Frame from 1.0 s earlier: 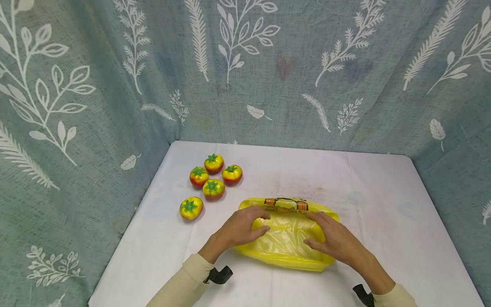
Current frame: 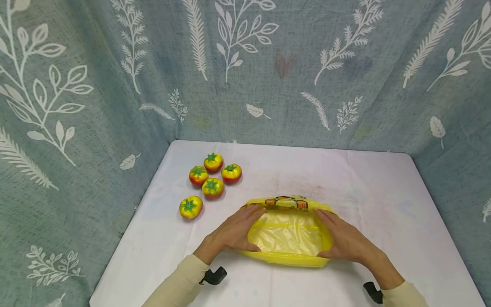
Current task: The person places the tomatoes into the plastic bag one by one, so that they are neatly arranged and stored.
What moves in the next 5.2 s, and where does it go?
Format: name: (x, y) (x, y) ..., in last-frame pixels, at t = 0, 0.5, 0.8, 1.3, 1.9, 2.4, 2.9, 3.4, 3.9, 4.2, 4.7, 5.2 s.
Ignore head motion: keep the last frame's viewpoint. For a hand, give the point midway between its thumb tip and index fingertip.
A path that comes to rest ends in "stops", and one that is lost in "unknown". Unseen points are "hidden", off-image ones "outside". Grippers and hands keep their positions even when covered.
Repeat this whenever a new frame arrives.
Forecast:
left hand: (253, 229) (250, 226) (250, 226) (251, 226) (251, 226) (252, 224) (252, 224) (252, 218) (215, 199) (190, 200) (186, 205) (184, 206)
right hand: (306, 231) (307, 228) (307, 227) (311, 228) (316, 228) (315, 228) (318, 225) stops

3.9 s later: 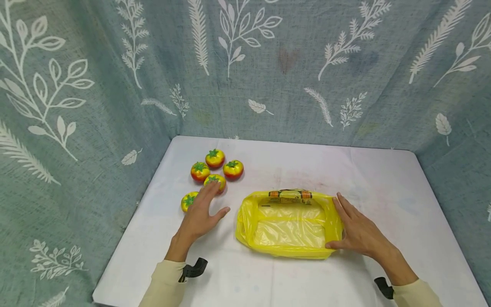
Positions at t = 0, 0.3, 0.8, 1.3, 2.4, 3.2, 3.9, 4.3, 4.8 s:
yellow-red tomato: (192, 203) (192, 203) (192, 203) (193, 204) (199, 200) (232, 196) (260, 196) (268, 197) (276, 197)
left hand: (216, 196) (192, 197) (187, 202) (185, 202) (190, 200) (222, 194) (249, 194) (258, 196) (266, 196)

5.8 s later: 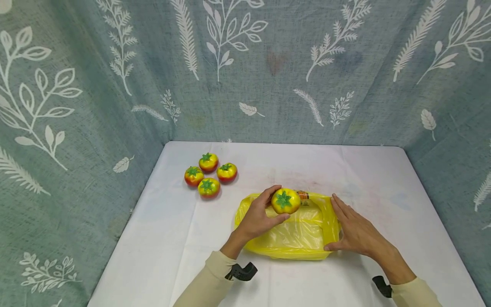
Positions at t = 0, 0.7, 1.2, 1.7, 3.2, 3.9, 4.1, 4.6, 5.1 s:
yellow-red tomato: (285, 202) (296, 206) (304, 209) (310, 213) (320, 223) (322, 228) (321, 230) (321, 233) (321, 234)
left hand: (276, 201) (288, 205) (295, 207) (300, 211) (310, 222) (312, 225) (312, 227) (312, 231) (312, 233)

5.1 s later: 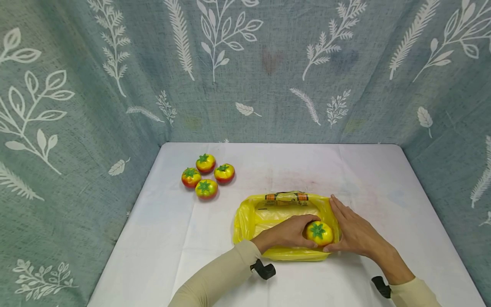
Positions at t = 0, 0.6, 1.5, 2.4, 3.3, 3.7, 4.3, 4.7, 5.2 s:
left hand: (310, 233) (310, 233) (308, 229) (299, 213) (277, 197) (267, 193) (251, 188) (238, 184) (228, 181)

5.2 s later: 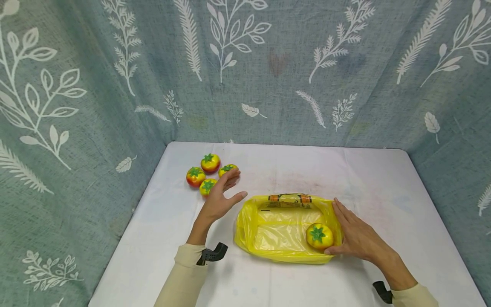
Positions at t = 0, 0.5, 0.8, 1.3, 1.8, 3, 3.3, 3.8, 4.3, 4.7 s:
left hand: (233, 181) (222, 178) (215, 177) (206, 178) (200, 179) (198, 185) (197, 185) (199, 187) stops

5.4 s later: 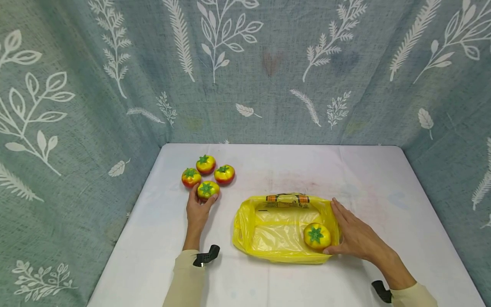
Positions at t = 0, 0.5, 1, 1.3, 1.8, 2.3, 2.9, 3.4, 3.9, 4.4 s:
yellow-red tomato: (209, 191) (208, 190) (207, 191) (209, 190) (214, 188) (222, 183) (232, 182) (239, 183) (245, 183) (251, 182)
left hand: (198, 188) (197, 188) (198, 189) (198, 187) (203, 185) (212, 181) (223, 180) (228, 180) (235, 181) (240, 181)

